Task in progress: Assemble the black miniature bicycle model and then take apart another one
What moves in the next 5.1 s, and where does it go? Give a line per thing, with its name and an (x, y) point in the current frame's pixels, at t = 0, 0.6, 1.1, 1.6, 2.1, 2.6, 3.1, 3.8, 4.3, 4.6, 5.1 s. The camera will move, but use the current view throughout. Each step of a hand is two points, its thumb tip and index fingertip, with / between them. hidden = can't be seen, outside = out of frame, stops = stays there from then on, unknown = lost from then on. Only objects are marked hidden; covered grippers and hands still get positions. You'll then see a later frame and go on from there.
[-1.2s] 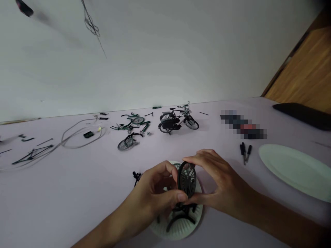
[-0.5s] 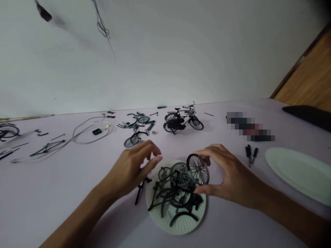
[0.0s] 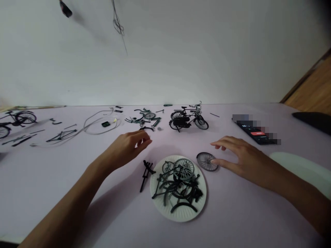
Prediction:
spoked miniature wheel with black rim: (207, 161) (210, 162) (213, 164) (212, 163) (197, 151) (191, 149) stops
curved black tire piece: hidden hidden (171, 187) (181, 147) (170, 138) (174, 144) (173, 142) (180, 139) stops
left hand: (151, 142)/(149, 144) (187, 204)/(181, 199) (183, 198)/(185, 194) (179, 153)/(178, 148) (171, 143)/(169, 141) (176, 150)/(174, 149) (176, 146)/(172, 146) (183, 141)/(181, 142) stops
right hand: (212, 160)/(210, 147) (210, 171)/(202, 151) (211, 172)/(204, 156) (209, 171)/(204, 157) (192, 157)/(191, 144) (188, 154)/(186, 140) (188, 151)/(185, 140) (190, 147)/(185, 135) (190, 148)/(185, 136) (190, 148)/(185, 136) (189, 150)/(185, 136)

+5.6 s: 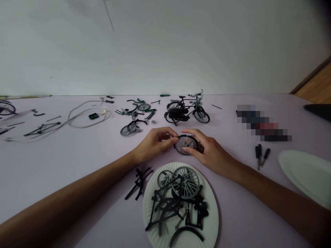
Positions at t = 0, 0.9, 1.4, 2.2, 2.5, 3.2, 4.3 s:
spoked miniature wheel with black rim: (186, 145) (179, 139) (178, 141) (179, 143) (180, 143) (181, 144) (180, 136)
curved black tire piece: (179, 136) (174, 130) (174, 131) (175, 134) (175, 133) (176, 134) (173, 127)
left hand: (180, 139)/(178, 140) (174, 132)/(171, 137) (174, 133)/(170, 138) (175, 136)/(171, 141) (175, 134)/(172, 141) (175, 135)/(171, 142) (173, 133)/(168, 138)
right hand: (185, 148)/(180, 132) (178, 153)/(174, 126) (178, 154)/(175, 124) (177, 159)/(175, 132) (177, 158)/(177, 132) (178, 160)/(179, 135) (181, 148)/(180, 123)

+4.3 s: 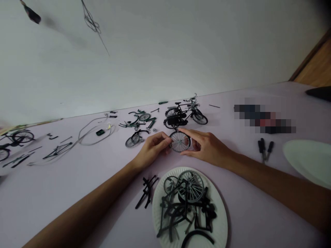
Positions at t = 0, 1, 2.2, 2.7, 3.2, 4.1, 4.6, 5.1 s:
spoked miniature wheel with black rim: (179, 141) (181, 147) (181, 145) (181, 145) (184, 143) (190, 141) (191, 142) (192, 147)
curved black tire piece: (197, 232) (197, 232) (197, 232) (197, 232) (197, 232) (168, 167) (158, 144) (156, 139)
left hand: (172, 139)/(169, 144) (175, 142)/(171, 148) (172, 141)/(173, 144) (173, 146)/(173, 144) (174, 148)/(174, 144) (206, 230)/(192, 236) (162, 148)/(160, 144) (159, 144)/(154, 144)
right hand: (182, 153)/(178, 128) (181, 161)/(177, 136) (181, 160)/(180, 135) (181, 160)/(179, 136) (182, 154)/(175, 135) (184, 145)/(181, 135) (187, 150)/(179, 132) (183, 158)/(181, 143)

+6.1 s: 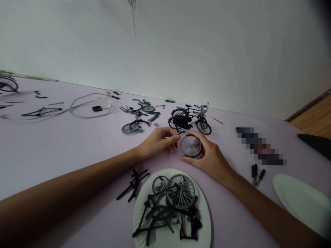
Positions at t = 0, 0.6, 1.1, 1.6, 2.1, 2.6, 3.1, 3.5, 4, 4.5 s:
spoked miniature wheel with black rim: (191, 145) (191, 148) (191, 151) stops
curved black tire piece: (179, 134) (182, 140) (182, 143) (183, 143) (183, 145) (183, 145) (182, 146) stops
left hand: (183, 137)/(177, 142) (187, 145)/(179, 151) (186, 146)/(178, 155) (187, 146)/(179, 155) (187, 145)/(180, 154) (186, 146)/(180, 155) (185, 152)/(180, 157) (186, 153)/(180, 158) (187, 155)/(180, 158) (186, 158)/(179, 158)
right hand: (183, 157)/(187, 133) (182, 159)/(187, 135) (182, 164)/(185, 138) (182, 164)/(185, 140) (183, 162)/(188, 138) (183, 161)/(188, 137) (182, 164)/(188, 138) stops

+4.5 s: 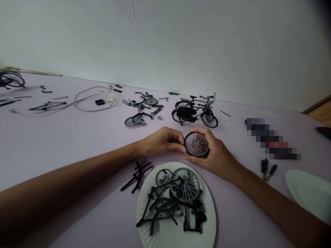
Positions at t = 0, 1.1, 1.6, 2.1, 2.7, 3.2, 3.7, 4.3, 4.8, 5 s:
gray spoked wheel with fork and handlebar: (185, 185) (185, 185) (188, 187) (200, 167) (207, 160) (210, 169) (213, 212) (214, 223) (223, 238) (217, 240)
black miniature bicycle frame: (155, 207) (155, 207) (145, 207) (142, 207) (126, 231) stops
left hand: (190, 150)/(182, 150) (187, 133)/(182, 147) (184, 132)/(180, 146) (164, 177)/(168, 174) (167, 176)/(170, 172) (180, 159)/(178, 159) (192, 175)/(190, 175) (190, 179)/(195, 187) (207, 190)/(182, 216) (203, 190)/(192, 201)
right hand: (186, 158)/(190, 132) (184, 211)/(174, 170) (188, 197)/(179, 182) (200, 172)/(191, 167) (204, 163)/(201, 156) (204, 151)/(200, 155) (186, 182)/(188, 181) (187, 186)/(192, 204) (198, 200)/(221, 224) (196, 193)/(193, 221)

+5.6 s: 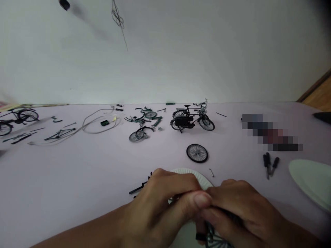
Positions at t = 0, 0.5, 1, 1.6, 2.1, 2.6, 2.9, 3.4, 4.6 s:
gray spoked wheel with fork and handlebar: (221, 238) (235, 199) (230, 212) (239, 228) (252, 222) (243, 194) (240, 193) (249, 195) (208, 169)
tiny black handlebar grip: (200, 237) (210, 186) hidden hidden hidden hidden (152, 156) (152, 156) hidden
curved black tire piece: hidden hidden hidden hidden hidden (175, 210) (175, 210) (175, 210) (188, 160)
left hand: (209, 195)/(203, 227) (198, 179)/(201, 195) (201, 191)/(197, 199) (205, 199)/(193, 211) (202, 186)/(171, 199) (159, 155)/(150, 162) (156, 149)/(151, 154) (177, 192)/(180, 188) (184, 167)/(181, 168)
right hand: (200, 209)/(201, 235) (215, 163)/(217, 183) (197, 172)/(204, 180) (198, 177)/(202, 189) (218, 177)/(220, 187) (209, 173)/(214, 179) (210, 171)/(214, 178) (215, 176)/(216, 174) (206, 166)/(205, 156)

